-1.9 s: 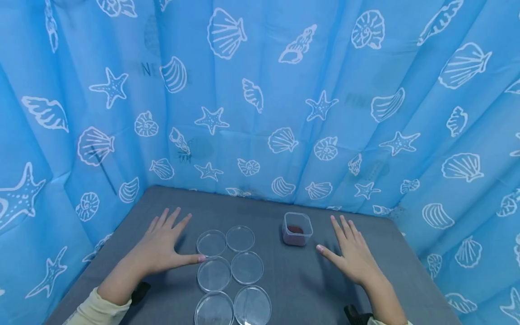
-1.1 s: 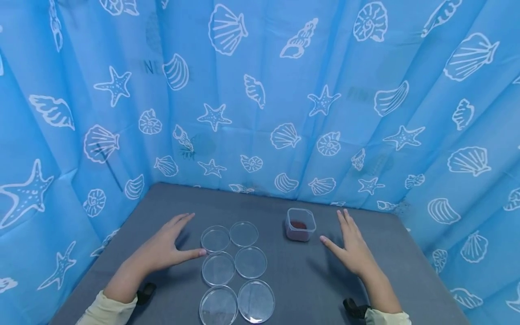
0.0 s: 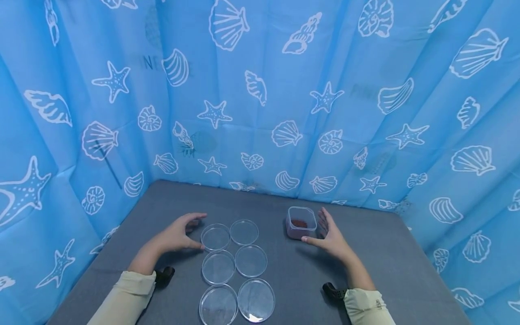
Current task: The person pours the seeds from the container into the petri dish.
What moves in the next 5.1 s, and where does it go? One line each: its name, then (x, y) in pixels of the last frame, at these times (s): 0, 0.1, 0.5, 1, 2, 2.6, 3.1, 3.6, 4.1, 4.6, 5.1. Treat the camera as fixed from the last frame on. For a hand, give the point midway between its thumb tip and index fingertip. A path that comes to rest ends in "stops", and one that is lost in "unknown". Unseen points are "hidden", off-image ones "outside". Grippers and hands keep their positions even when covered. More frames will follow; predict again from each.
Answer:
clear square plastic seed container: (301, 223) (301, 223) (302, 222) (300, 222) (271, 216) (244, 209) (236, 213) (231, 215) (229, 216) stops
right hand: (318, 221) (318, 221) (312, 222) (310, 223) (280, 216) (255, 209) (246, 211) (240, 213) (236, 213) (230, 212) (230, 213)

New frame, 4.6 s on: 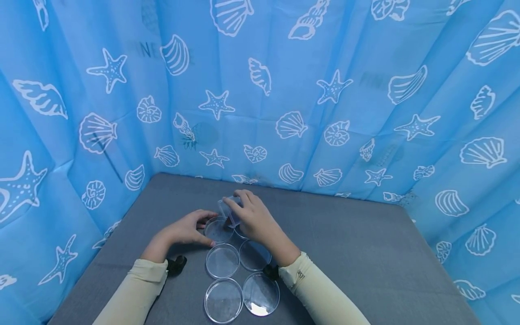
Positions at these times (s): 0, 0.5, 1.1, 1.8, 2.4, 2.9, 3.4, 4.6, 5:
clear square plastic seed container: (231, 211) (230, 211) (236, 208) (279, 206) (313, 214) stops
right hand: (234, 207) (234, 207) (245, 205) (289, 205) (324, 212) (327, 213) (293, 210) (259, 225) (259, 225)

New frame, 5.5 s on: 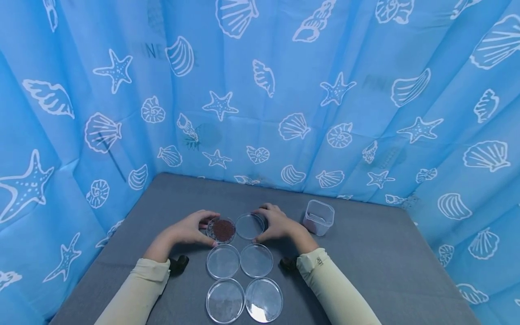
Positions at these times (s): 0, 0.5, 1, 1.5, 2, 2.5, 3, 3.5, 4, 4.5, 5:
clear round petri dish lid: (249, 227) (251, 222) (256, 220) (260, 221) (260, 220) (247, 219) (234, 224) (226, 227) (222, 228) stops
right hand: (257, 226) (259, 222) (264, 217) (266, 218) (261, 213) (251, 223) (239, 228) (235, 229) (234, 231) (234, 232) (243, 228)

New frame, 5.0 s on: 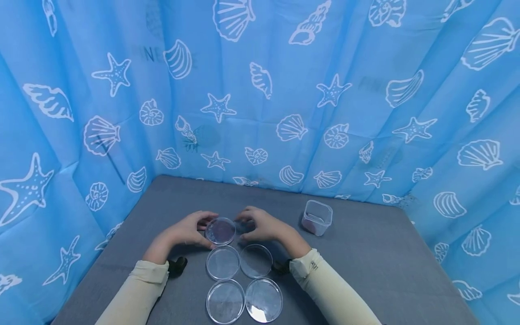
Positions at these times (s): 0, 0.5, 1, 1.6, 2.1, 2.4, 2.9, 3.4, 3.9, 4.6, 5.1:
clear square plastic seed container: (317, 218) (317, 218) (317, 218) (317, 218) (317, 218) (318, 217) (317, 217) (314, 217) (288, 215) (259, 223) (248, 230)
left hand: (222, 231) (219, 230) (213, 235) (208, 255) (220, 262) (225, 262) (228, 258) (229, 253) stops
right hand: (242, 229) (278, 225) (318, 208) (333, 215) (331, 217) (330, 217) (330, 215) (324, 216) (299, 215) (269, 223) (255, 229)

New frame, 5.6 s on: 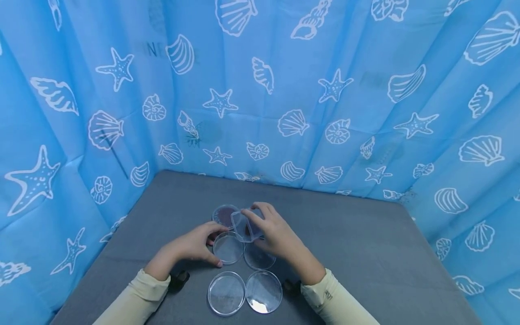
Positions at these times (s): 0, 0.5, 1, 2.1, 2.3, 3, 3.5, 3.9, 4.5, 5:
clear square plastic seed container: (245, 226) (244, 226) (244, 227) (245, 225) (252, 223) (298, 212) (313, 216) stops
right hand: (253, 225) (247, 226) (244, 226) (251, 224) (262, 221) (308, 210) (324, 213) (323, 207) (278, 251) (270, 254)

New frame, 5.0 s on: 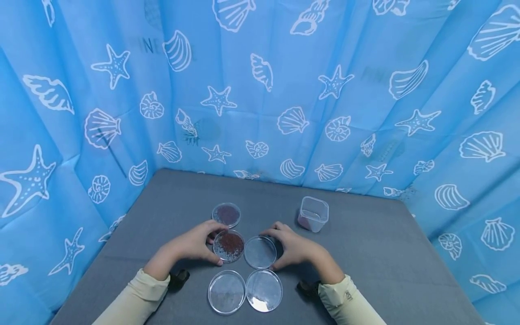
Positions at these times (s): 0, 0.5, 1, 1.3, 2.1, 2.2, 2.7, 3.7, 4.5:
clear round petri dish lid: (260, 252) (265, 245) (273, 234) (271, 231) (245, 240) (241, 242) (230, 244) stops
right hand: (270, 252) (275, 243) (281, 230) (274, 225) (252, 247) (251, 249) (245, 251) (240, 252) (272, 241)

